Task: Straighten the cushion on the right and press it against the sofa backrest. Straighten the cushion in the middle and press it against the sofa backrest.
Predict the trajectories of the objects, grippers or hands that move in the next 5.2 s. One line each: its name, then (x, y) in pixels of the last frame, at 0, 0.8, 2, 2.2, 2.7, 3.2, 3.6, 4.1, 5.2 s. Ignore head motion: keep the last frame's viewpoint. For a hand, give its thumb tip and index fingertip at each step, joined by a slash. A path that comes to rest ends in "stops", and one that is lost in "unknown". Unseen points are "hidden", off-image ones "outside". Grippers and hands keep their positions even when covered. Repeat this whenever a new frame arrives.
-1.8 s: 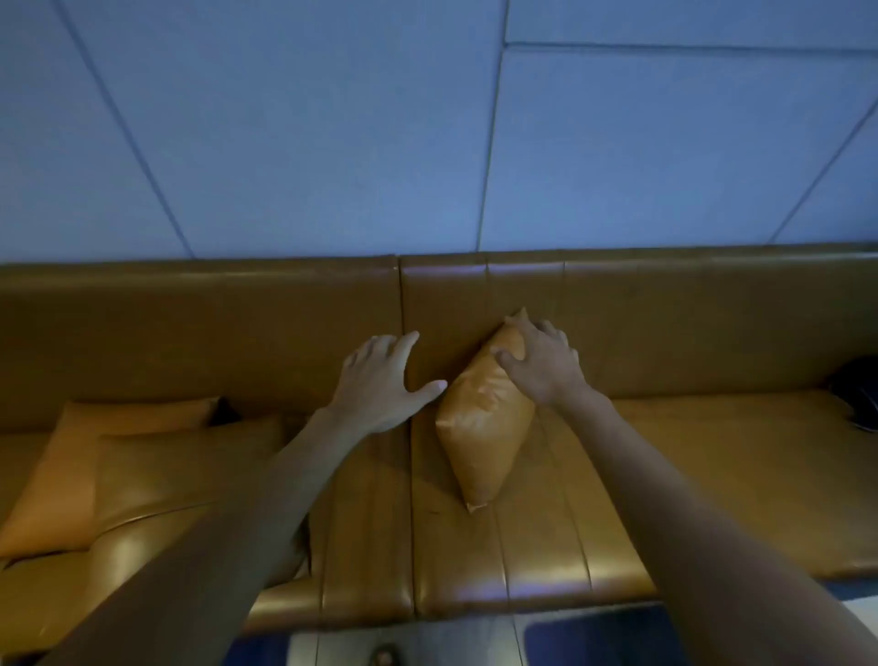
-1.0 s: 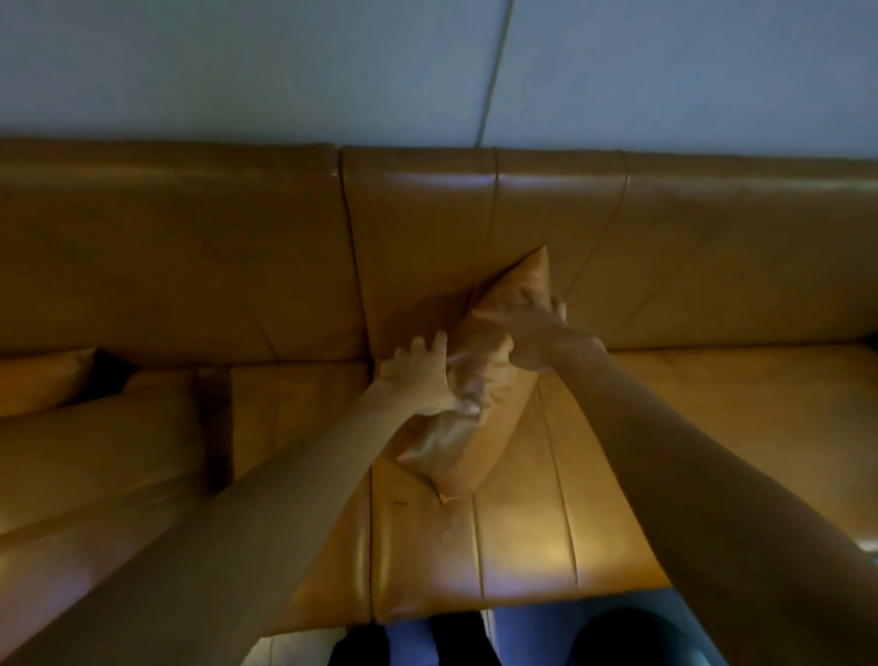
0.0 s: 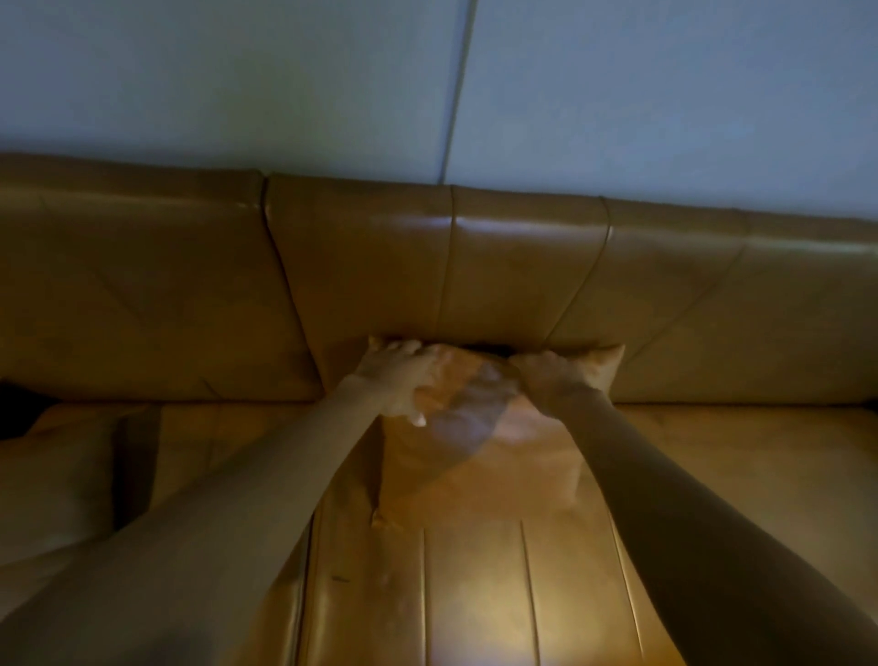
wrinkled tan leather cushion: (483, 437) (473, 426) (552, 407) stops
brown leather cushion with center seam: (49, 511) (49, 511) (49, 511) (49, 511) (22, 585) (83, 537) (209, 452) (252, 399) (294, 424)
left hand: (424, 422)/(435, 343) (410, 365)/(408, 365) outside outside outside outside (188, 398)/(179, 349) (272, 384)/(270, 315) (122, 385)/(100, 343)
right hand: (518, 378)/(511, 364) (509, 353)/(504, 354) outside outside outside outside (209, 393)/(274, 376) (294, 384)/(345, 373) (305, 400)/(341, 399)

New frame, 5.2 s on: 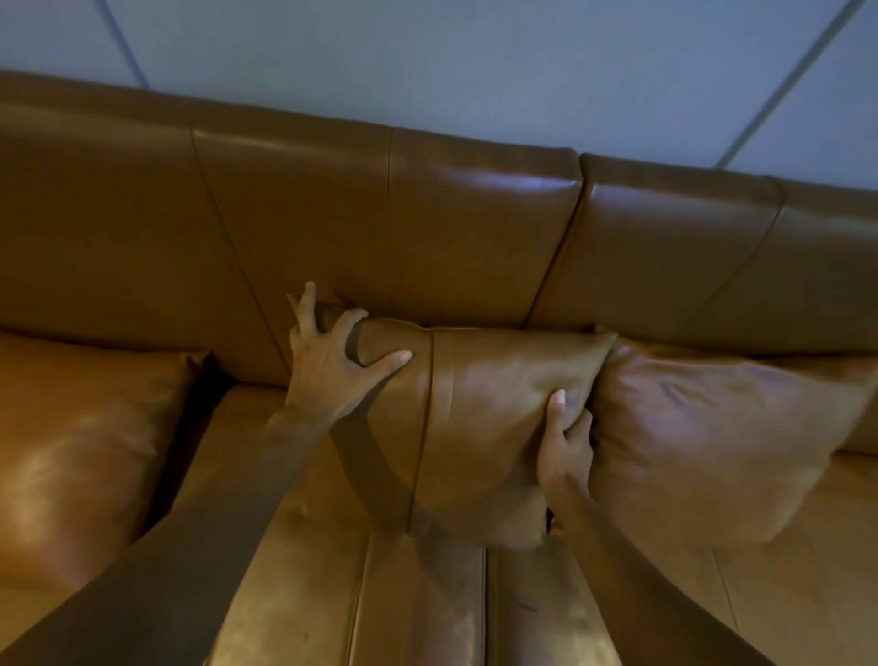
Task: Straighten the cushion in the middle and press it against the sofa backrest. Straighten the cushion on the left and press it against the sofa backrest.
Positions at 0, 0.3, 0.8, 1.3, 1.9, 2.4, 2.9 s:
brown leather cushion with center seam: (439, 433) (437, 429) (502, 422) stops
smooth orange leather cushion: (80, 453) (80, 453) (80, 453) (80, 453) (157, 474) (165, 471) (174, 472)
left hand: (405, 356)/(367, 315) (395, 331)/(359, 292) (171, 320)/(144, 287) (1, 375)/outside outside outside outside
right hand: (564, 395)/(573, 400) (547, 377)/(579, 378) (238, 315)/(275, 286) (51, 367)/(88, 340) (79, 374)/(117, 347) (96, 363)/(114, 374) (164, 413)/(171, 422)

